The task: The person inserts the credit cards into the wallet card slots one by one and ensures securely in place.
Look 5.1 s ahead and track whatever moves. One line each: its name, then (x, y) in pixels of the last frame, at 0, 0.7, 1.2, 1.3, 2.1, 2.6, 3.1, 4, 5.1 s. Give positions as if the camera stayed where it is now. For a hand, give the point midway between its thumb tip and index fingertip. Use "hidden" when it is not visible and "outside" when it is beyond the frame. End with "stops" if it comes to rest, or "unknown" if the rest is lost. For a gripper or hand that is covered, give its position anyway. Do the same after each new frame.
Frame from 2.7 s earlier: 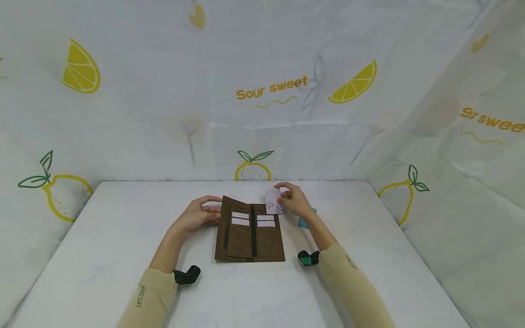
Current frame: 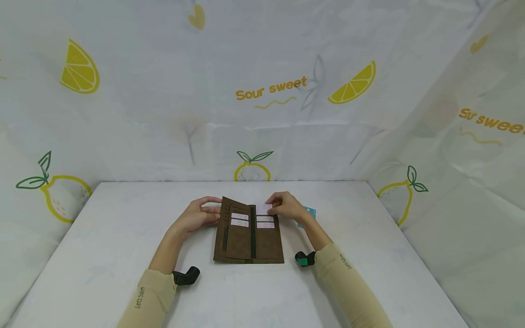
blue card: (308, 217) (308, 217) (308, 217) (308, 217) (308, 218) (309, 219) (298, 213) (261, 200) (242, 200)
right hand: (273, 209) (274, 212) (283, 207) (288, 207) (316, 216) (319, 217) (309, 207) (272, 194) (252, 194)

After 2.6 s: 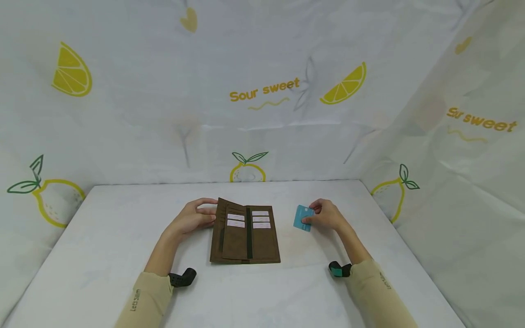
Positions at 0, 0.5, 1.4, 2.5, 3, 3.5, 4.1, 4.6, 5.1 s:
blue card: (304, 218) (293, 212) (257, 200) (237, 200) (236, 202) (236, 206) (235, 209) stops
right hand: (314, 216) (304, 206) (267, 194) (247, 195) (247, 198) (246, 204) (245, 210) (245, 212) (249, 208)

